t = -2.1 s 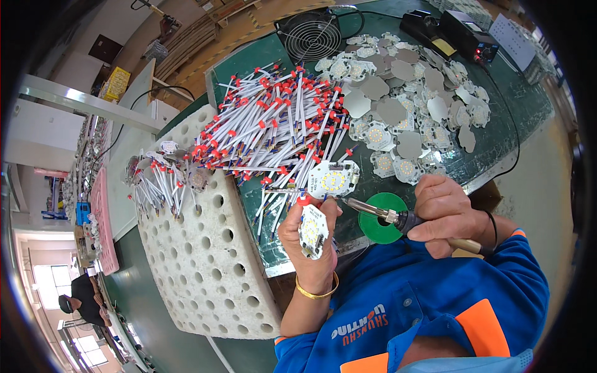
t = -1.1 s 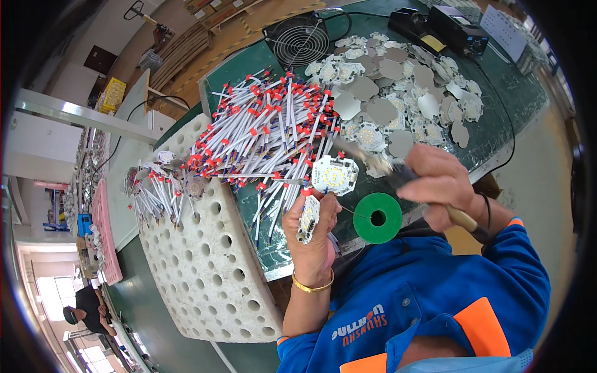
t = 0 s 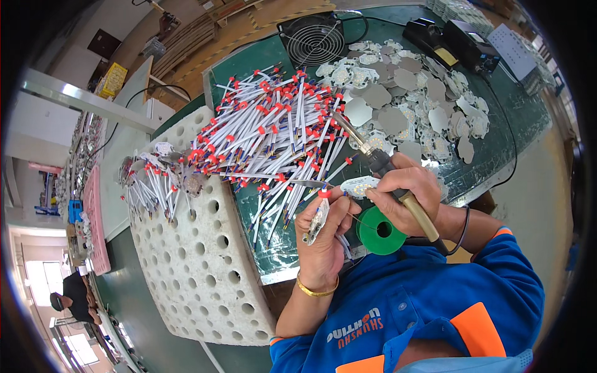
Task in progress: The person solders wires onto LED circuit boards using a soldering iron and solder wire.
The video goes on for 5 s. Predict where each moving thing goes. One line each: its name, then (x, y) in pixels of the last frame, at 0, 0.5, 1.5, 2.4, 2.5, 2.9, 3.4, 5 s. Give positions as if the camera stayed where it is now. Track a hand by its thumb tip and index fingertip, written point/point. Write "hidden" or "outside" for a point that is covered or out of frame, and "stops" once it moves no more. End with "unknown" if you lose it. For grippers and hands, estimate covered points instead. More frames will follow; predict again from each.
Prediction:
soldering iron: (388, 173) (431, 224) (419, 226) (429, 222) (428, 223) (422, 229) (414, 221) (386, 168)
bunch of wired LED boards: (317, 217) (318, 237) (321, 234) (319, 233) (320, 238) (320, 239) (316, 229) (332, 213)
white LED board: (359, 186) (360, 203) (364, 199) (363, 201) (364, 203) (363, 205) (359, 198) (370, 199)
left hand: (339, 202)/(338, 186) (344, 224)/(338, 201) (343, 220)/(342, 202) (339, 217)/(341, 204) (341, 222)/(341, 206) (341, 223)/(341, 206) (337, 214)/(339, 202) (353, 203)/(357, 198)
right hand: (372, 192)/(384, 184) (437, 238)/(434, 234) (429, 229)/(422, 238) (437, 225)/(434, 232) unknown

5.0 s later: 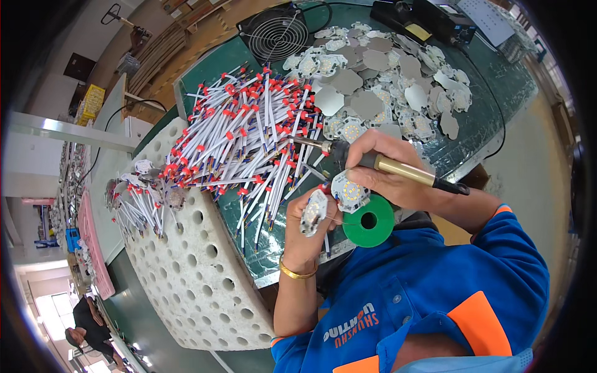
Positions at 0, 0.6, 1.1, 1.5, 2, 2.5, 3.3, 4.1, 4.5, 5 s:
soldering iron: (362, 157) (405, 137) (404, 116) (406, 111) (371, 126) (365, 136) (374, 130) (344, 151) (340, 148) (423, 203)
bunch of wired LED boards: (313, 210) (274, 208) (322, 158) (272, 192) (276, 197) (287, 196) (290, 202) (300, 211) (299, 208) (292, 232)
white LED board: hidden hidden hidden (385, 125) (355, 153) (340, 157) (348, 150) (329, 170) (326, 170) (319, 189)
white wire with red plug: hidden hidden hidden (302, 180) (311, 213) (321, 205) (314, 208) hidden hidden hidden
left hand: (333, 197)/(337, 191) (303, 184)/(303, 171) (322, 158)/(322, 148) (291, 172)/(292, 159) (288, 185)/(304, 173) (312, 184)/(323, 175) (315, 181)/(315, 171) (318, 192)/(310, 179) (323, 194)/(312, 178) (317, 211)/(307, 201)
right hand: (355, 173)/(360, 163) (396, 159)/(399, 141) (400, 124)/(398, 113) (388, 125)/(396, 109) (360, 151)/(360, 127) (349, 159)/(353, 136) (360, 148)/(361, 129) (339, 167)/(332, 153) (335, 173)/(330, 153) (436, 264)/(418, 220)

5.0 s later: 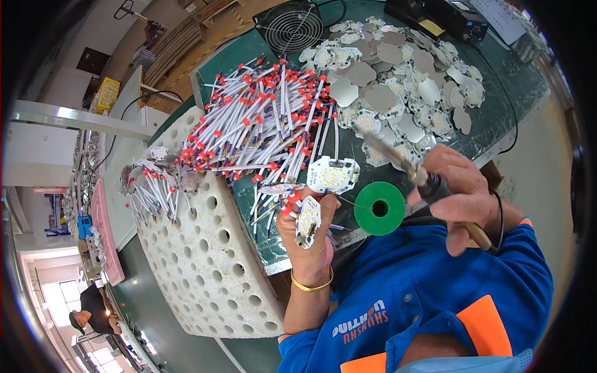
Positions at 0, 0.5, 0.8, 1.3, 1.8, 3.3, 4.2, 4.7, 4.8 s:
soldering iron: (434, 189) (421, 230) (418, 226) (416, 226) (405, 214) (415, 205) (364, 148) (381, 165) (382, 167)
bunch of wired LED boards: (305, 217) (311, 225) (311, 224) (312, 225) (303, 214) (304, 206) (304, 201) (314, 204) (316, 208)
white LED board: (333, 175) (336, 180) (336, 179) (338, 181) (327, 170) (330, 164) (342, 164) (354, 173) (355, 176)
left hand: (331, 197)/(322, 187) (335, 204)/(324, 190) (335, 201)/(326, 195) (335, 203)/(320, 192) (326, 194)/(321, 195) (328, 188)/(321, 181) (327, 185)/(326, 169) (338, 186)/(334, 170) (339, 189)/(334, 174)
right hand: (446, 252)/(428, 206) (437, 266)/(419, 245) (431, 262)/(413, 241) (429, 263)/(413, 241) (414, 219)/(403, 223) (427, 212)/(415, 214) (359, 166)/(356, 156) (372, 181)/(372, 173) (374, 186)/(375, 176)

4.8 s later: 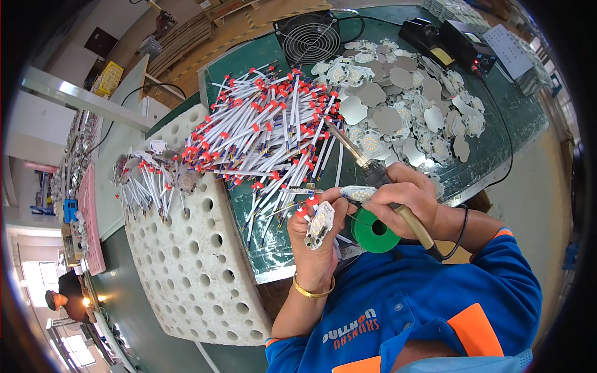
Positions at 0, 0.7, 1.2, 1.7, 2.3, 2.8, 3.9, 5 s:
soldering iron: (385, 186) (425, 236) (419, 232) (424, 230) (416, 235) (417, 225) (378, 178) (419, 137)
bunch of wired LED boards: (317, 221) (324, 240) (325, 238) (323, 235) (322, 237) (317, 226) (318, 203) (333, 143)
white LED board: (358, 193) (366, 211) (365, 210) (367, 210) (364, 212) (361, 207) (360, 199) hidden
left hand: (342, 204)/(337, 189) (345, 225)/(342, 210) (348, 224)/(340, 207) (350, 224)/(342, 203) (347, 223)/(341, 208) (342, 215)/(338, 201) (331, 196)/(342, 194) (335, 155)/(330, 141)
right hand: (375, 204)/(379, 195) (437, 245)/(432, 252) (429, 239)/(420, 249) (435, 240)/(429, 246) (427, 244)/(418, 251) (425, 237)/(417, 240) (372, 190)/(374, 179) (401, 154)/(412, 137)

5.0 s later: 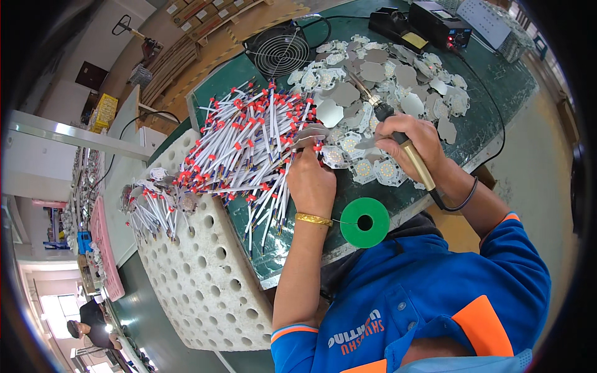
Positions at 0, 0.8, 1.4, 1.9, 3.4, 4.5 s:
soldering iron: (394, 129) (372, 142) (362, 137) (362, 142) (362, 148) (364, 156)
bunch of wired LED boards: (317, 147) (286, 193) (301, 195) (300, 196) (302, 202) (306, 210)
white LED board: (370, 143) (357, 162) (335, 150) (334, 154) (330, 162) (336, 166)
white wire with red plug: hidden (309, 198) (328, 197) (327, 199) (331, 203) hidden
left hand: (321, 158)/(314, 146) (303, 191)/(307, 177) (321, 188)/(326, 177) (320, 188)/(327, 177) (322, 196)/(328, 185) (319, 197)/(320, 183)
right hand: (379, 149)/(385, 130) (364, 161)/(364, 140) (348, 159)/(353, 132) (347, 165)/(352, 138) (343, 167)/(341, 143) (351, 176)/(354, 154)

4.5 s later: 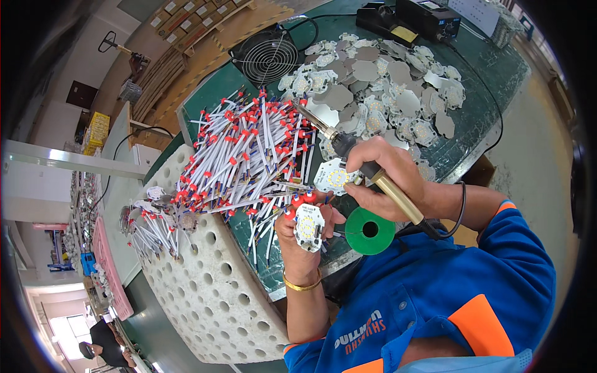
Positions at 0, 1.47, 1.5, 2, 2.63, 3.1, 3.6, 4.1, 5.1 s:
soldering iron: (364, 163) (406, 211) (409, 219) (412, 242) (412, 240) (416, 236) (373, 167) (351, 179) (398, 193)
bunch of wired LED boards: (308, 222) (304, 241) (305, 243) (312, 249) (315, 250) (311, 241) (314, 235) (296, 226) (318, 249)
white LED board: (336, 176) (325, 206) (325, 206) (331, 212) (335, 212) (334, 206) (340, 202) (332, 198) (353, 218)
left hand: (320, 207)/(320, 192) (325, 227)/(318, 217) (326, 228)/(318, 219) (331, 236)/(324, 228) (336, 235)/(327, 232) (332, 229)/(327, 224) (336, 226)/(331, 218) (317, 220)/(316, 203) (337, 240)/(331, 220)
right hand: (352, 185)/(353, 162) (420, 263)/(404, 231) (424, 266)/(407, 236) (421, 248)/(410, 259) (417, 246)/(408, 254) (426, 239)/(417, 248) (368, 194)/(362, 180) (347, 197)/(345, 189) (397, 237)/(392, 212)

